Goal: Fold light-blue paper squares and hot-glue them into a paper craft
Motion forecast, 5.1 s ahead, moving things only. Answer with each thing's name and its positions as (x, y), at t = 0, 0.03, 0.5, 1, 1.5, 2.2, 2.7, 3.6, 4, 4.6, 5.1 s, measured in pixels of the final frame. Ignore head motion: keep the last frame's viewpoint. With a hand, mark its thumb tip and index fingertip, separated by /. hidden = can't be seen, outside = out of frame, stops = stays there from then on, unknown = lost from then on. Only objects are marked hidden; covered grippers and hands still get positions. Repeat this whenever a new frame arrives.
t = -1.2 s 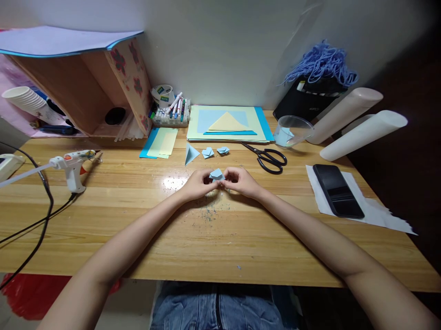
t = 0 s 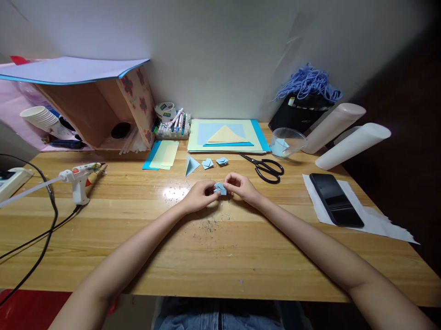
small folded light-blue paper piece: (220, 188) (219, 187) (240, 162) (236, 165) stops
creased light-blue paper square: (192, 164) (192, 164) (190, 163) (191, 159) (218, 175) (217, 179) (219, 180) (219, 182) (220, 183) (220, 185) (221, 187)
left hand: (220, 193)/(214, 198) (219, 191)/(214, 196) (196, 179)/(198, 167) (194, 173)/(190, 160) (214, 182)/(218, 175) (217, 184)/(217, 179) (221, 186)/(220, 185) (219, 183)/(215, 188) stops
right hand: (222, 186)/(226, 186) (222, 185)/(227, 186) (239, 165)/(241, 166) (230, 177)/(227, 176) (227, 184)/(222, 184) (224, 183)/(229, 186) (224, 182)/(233, 186) (226, 180)/(229, 179) stops

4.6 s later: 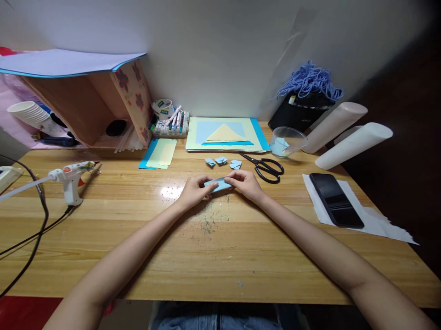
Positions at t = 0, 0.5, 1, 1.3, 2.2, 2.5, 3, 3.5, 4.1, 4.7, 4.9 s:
creased light-blue paper square: (219, 185) (220, 187) (220, 191) (219, 186) (218, 184) (218, 185) (218, 184) (219, 195) (219, 190) (217, 197) (218, 194)
left hand: (218, 184)/(216, 187) (217, 184)/(216, 190) (220, 188)/(216, 192) (218, 186)/(213, 191) (217, 183)/(212, 188) (217, 182)/(212, 189) (218, 183)/(213, 189) (221, 186)/(215, 190) (215, 182)/(211, 187) (217, 191)/(212, 198) (214, 189)/(209, 196)
right hand: (224, 179)/(227, 182) (223, 182)/(227, 182) (222, 184)/(225, 185) (220, 188)/(221, 185) (219, 185)/(218, 194) (224, 178)/(223, 191) (218, 188)/(222, 190) (219, 190)/(223, 193) (222, 183)/(225, 186) (220, 188)/(223, 190) (222, 183)/(227, 186)

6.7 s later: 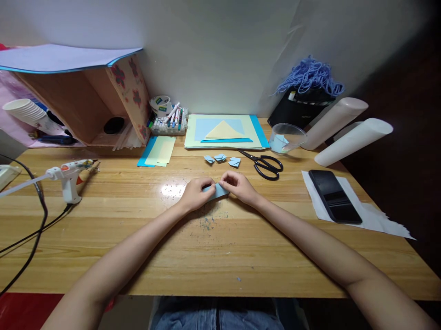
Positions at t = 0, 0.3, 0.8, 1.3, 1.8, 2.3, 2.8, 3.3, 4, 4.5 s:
creased light-blue paper square: (217, 191) (217, 191) (225, 179) (220, 184) (220, 184) (220, 179) stops
left hand: (214, 187)/(212, 193) (212, 188)/(209, 195) (205, 183)/(207, 191) (222, 191)/(218, 184) (222, 191)/(217, 183) (220, 186)/(216, 181) (220, 185)/(214, 179) (220, 184)/(214, 178) (219, 186)/(213, 173) (212, 175)/(212, 184)
right hand: (219, 183)/(222, 185) (220, 183)/(223, 185) (231, 170)/(235, 175) (225, 174)/(229, 178) (224, 174)/(228, 178) (234, 167)/(225, 175) (229, 170)/(225, 175) (229, 171)/(225, 174) (223, 176)/(230, 182) (225, 174)/(228, 171)

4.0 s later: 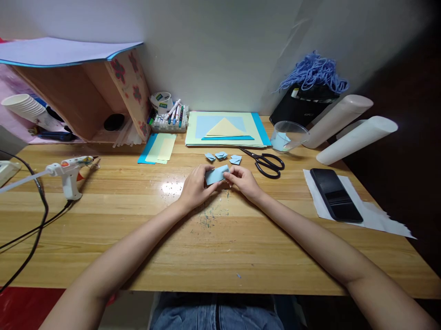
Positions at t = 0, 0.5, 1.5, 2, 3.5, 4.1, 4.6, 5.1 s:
left hand: (220, 183)/(214, 170) (213, 173)/(213, 182) (213, 173)/(212, 180) (216, 177)/(218, 180) (216, 178)/(216, 182) stops
right hand: (224, 174)/(231, 180) (226, 172)/(229, 169) (226, 185)/(215, 181) (222, 178)/(222, 180) stops

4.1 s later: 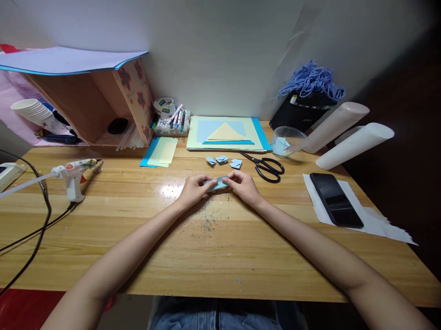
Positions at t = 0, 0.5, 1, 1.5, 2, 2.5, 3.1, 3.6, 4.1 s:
right hand: (223, 180)/(228, 183) (222, 181)/(227, 183) (223, 181)/(226, 182) (224, 179)/(226, 181) (223, 180)/(226, 182) (218, 188)/(216, 185) (220, 183)/(223, 189) (222, 181)/(224, 187) (229, 173)/(228, 187)

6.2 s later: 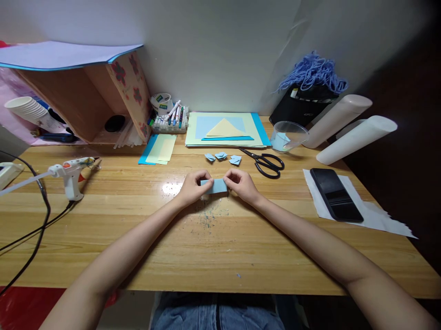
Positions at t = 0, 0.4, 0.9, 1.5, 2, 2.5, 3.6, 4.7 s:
creased light-blue paper square: (216, 186) (218, 183) (221, 189) (216, 184) (216, 185) (218, 185) (219, 176) (217, 176)
left hand: (213, 181)/(209, 186) (213, 179)/(211, 184) (218, 185)/(217, 190) (210, 180)/(208, 185) (212, 182)/(210, 186) (209, 183)/(207, 188) (218, 180)/(218, 170) (214, 177)/(211, 179)
right hand: (223, 179)/(226, 183) (227, 173)/(229, 178) (220, 183)/(221, 184) (224, 177)/(228, 178) (220, 180)/(222, 185) (222, 178)/(225, 183) (227, 170)/(227, 171) (225, 181)/(220, 177)

